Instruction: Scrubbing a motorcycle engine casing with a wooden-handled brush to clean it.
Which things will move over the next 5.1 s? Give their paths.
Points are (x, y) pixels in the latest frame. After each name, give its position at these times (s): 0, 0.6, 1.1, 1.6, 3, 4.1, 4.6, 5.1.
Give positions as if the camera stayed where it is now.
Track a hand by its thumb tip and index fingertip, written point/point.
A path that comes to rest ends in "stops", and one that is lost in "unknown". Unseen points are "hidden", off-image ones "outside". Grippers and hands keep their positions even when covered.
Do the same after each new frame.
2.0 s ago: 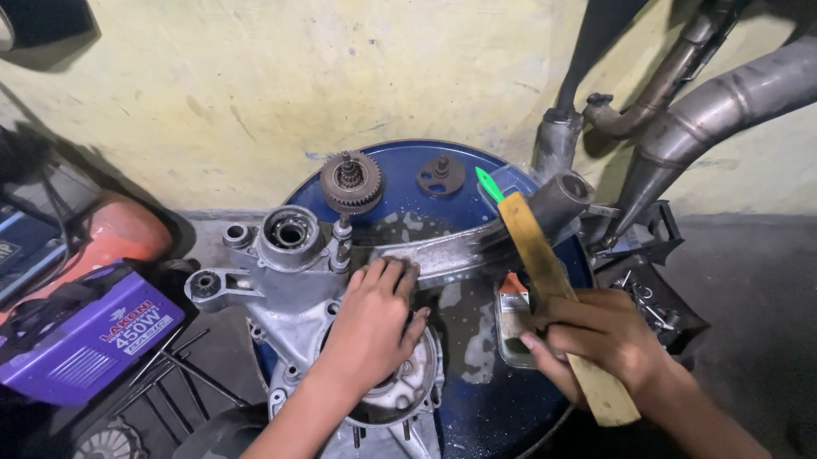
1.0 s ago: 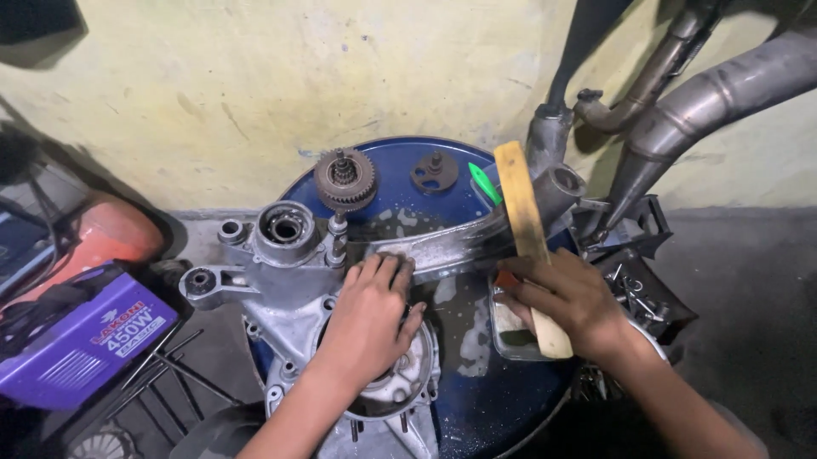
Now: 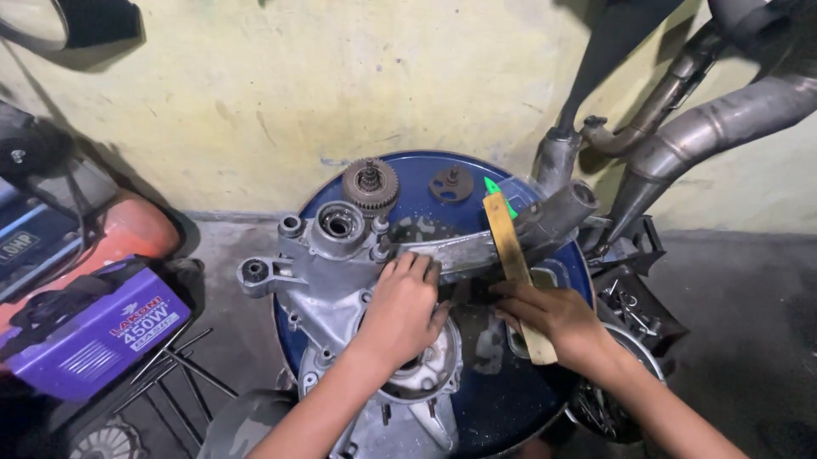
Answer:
wooden-handled scrub brush: (517, 277) (549, 258) (568, 259) (550, 267) (501, 273) (631, 319) (629, 287) (701, 269)
right hand: (504, 315)/(495, 304) (534, 277)/(538, 267) (559, 270)/(567, 257) (545, 281)/(550, 264) (496, 300)/(502, 283) (626, 328)/(641, 328) (626, 306)/(635, 294) (698, 288)/(716, 281)

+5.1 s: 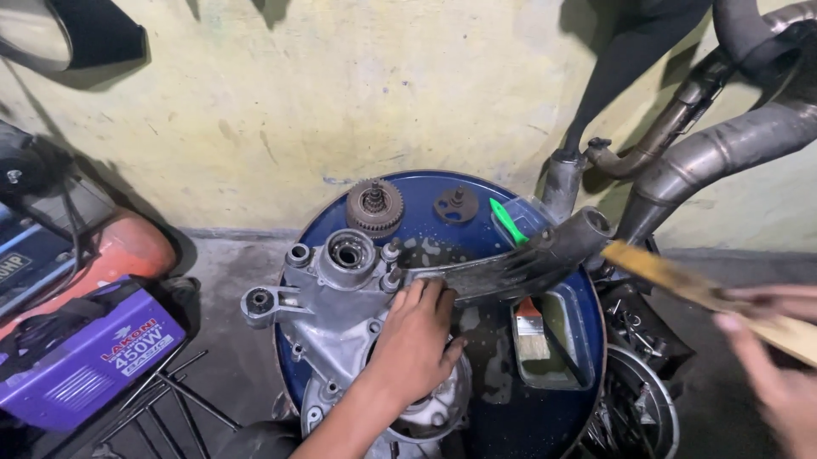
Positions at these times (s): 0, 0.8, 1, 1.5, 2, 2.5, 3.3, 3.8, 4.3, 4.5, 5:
wooden-handled scrub brush: (721, 300) (539, 315) (515, 306) (523, 307) (507, 323) (491, 310) (496, 306) (539, 333) (553, 269) (592, 264) (648, 275)
left hand: (463, 342)/(450, 301) (463, 342)/(450, 303) (463, 342)/(450, 301) (461, 341)/(447, 300) (464, 346)/(450, 302) (466, 350)/(468, 290) (469, 346)/(451, 287) (463, 342)/(450, 289) (463, 344)/(459, 297) (466, 342)/(462, 290) (464, 334)/(468, 293)
right hand: (718, 319)/(738, 313) (536, 348)/(545, 331) (509, 342)/(523, 325) (515, 332)/(523, 316) (497, 348)/(508, 340) (481, 338)/(491, 330) (477, 341)/(494, 329) (532, 368)/(543, 352) (546, 286)/(552, 249) (591, 267)/(629, 248) (669, 289)/(709, 264)

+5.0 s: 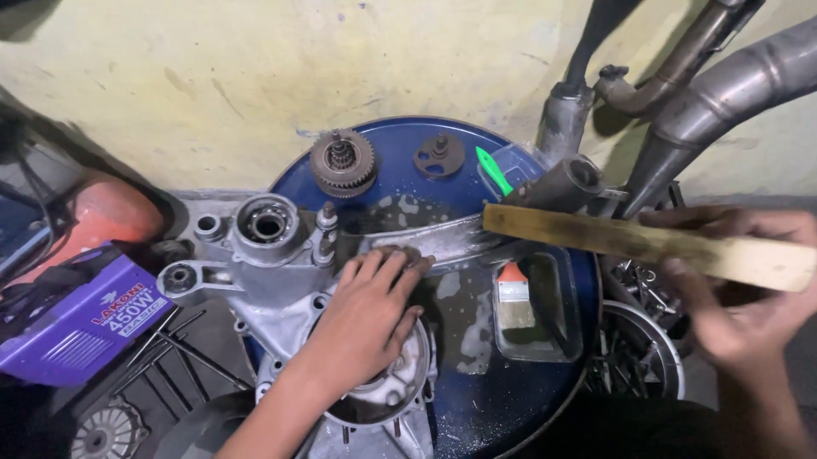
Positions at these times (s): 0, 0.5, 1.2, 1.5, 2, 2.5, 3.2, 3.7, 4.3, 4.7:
wooden-handled scrub brush: (641, 241) (671, 227) (625, 255) (610, 242) (635, 222) (611, 241) (587, 239) (506, 258) (537, 230) (478, 285)
left hand: (420, 310)/(426, 262) (426, 315)/(438, 262) (422, 314)/(428, 260) (431, 295)/(434, 227) (425, 285)/(429, 178) (440, 285)/(437, 197) (416, 283)/(419, 230) (416, 282)/(418, 232) (414, 281)/(421, 230) (408, 288)/(419, 234)
right hand: (667, 260)/(722, 228) (700, 235)/(752, 198) (686, 239)/(652, 238) (614, 189)/(599, 218) (689, 153)/(656, 189) (620, 185)/(623, 207) (591, 187)/(596, 216) (534, 174)/(543, 205) (462, 213)/(487, 233) (415, 311)/(422, 295)

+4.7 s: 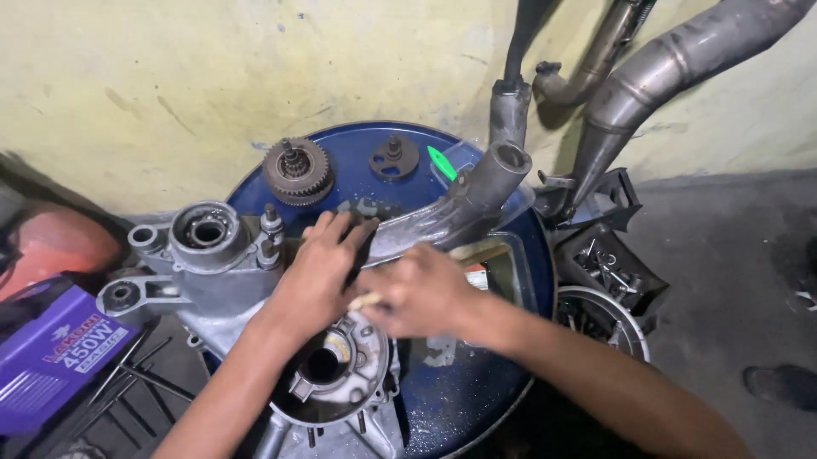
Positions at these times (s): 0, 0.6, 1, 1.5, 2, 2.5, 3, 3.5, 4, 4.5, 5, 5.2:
wooden-handled scrub brush: (428, 274) (448, 282) (443, 273) (622, 196) (536, 211) (565, 208) (547, 222) (581, 184) (629, 187) (571, 219) (471, 232) (509, 228)
right hand: (368, 305)/(375, 289) (392, 329)/(403, 321) (377, 325)/(383, 308) (632, 157)/(640, 197) (537, 148)/(544, 169) (566, 149)/(582, 167) (549, 173)/(577, 207) (619, 124)/(610, 167) (737, 167)/(695, 216) (586, 154)/(606, 195) (438, 215)/(449, 237) (511, 200)/(510, 220)

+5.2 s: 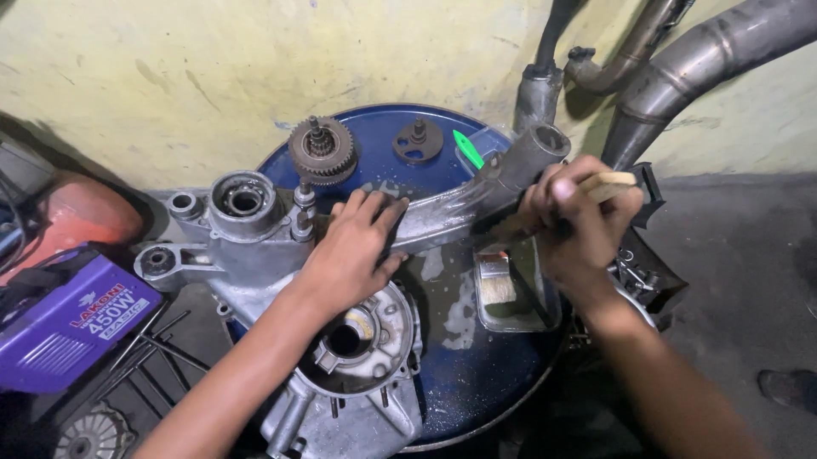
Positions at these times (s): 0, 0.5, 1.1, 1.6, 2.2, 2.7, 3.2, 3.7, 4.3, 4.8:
wooden-handled scrub brush: (551, 209) (542, 228) (486, 317) (473, 321) (485, 308) (533, 279) (540, 267) (542, 256) (598, 236) (543, 233)
right hand: (557, 180)/(552, 202) (526, 209)/(528, 231) (445, 373)/(484, 374) (425, 396)/(467, 384) (440, 345)/(489, 359) (534, 300)/(520, 282) (536, 256)/(536, 255) (543, 238)/(546, 248) (690, 243)/(693, 249) (577, 221)/(573, 228)

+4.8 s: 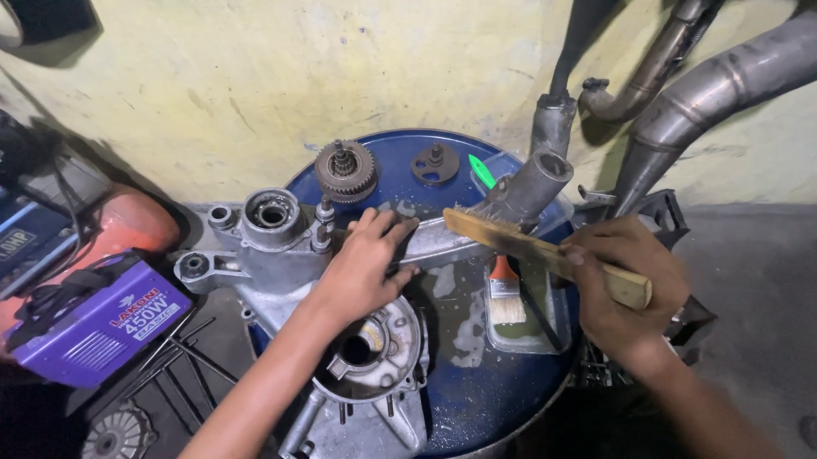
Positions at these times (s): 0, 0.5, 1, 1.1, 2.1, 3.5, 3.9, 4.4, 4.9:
wooden-handled scrub brush: (543, 252) (533, 259) (528, 237) (510, 232) (499, 240) (494, 269) (513, 276) (511, 267) (505, 266)
left hand: (415, 272)/(416, 218) (414, 271)/(416, 218) (414, 272)/(415, 218) (414, 272)/(414, 218) (411, 274)/(414, 229) (415, 271)/(407, 221) (414, 271)/(408, 219) (414, 272)/(408, 214) outside
right hand: (574, 242)/(570, 249) (557, 269)/(561, 252) (548, 247)/(559, 237) (526, 248)/(533, 236) (523, 267)/(504, 239) (504, 303)/(483, 257) (525, 310)/(509, 259) (522, 302)/(509, 256) (522, 285)/(507, 246)

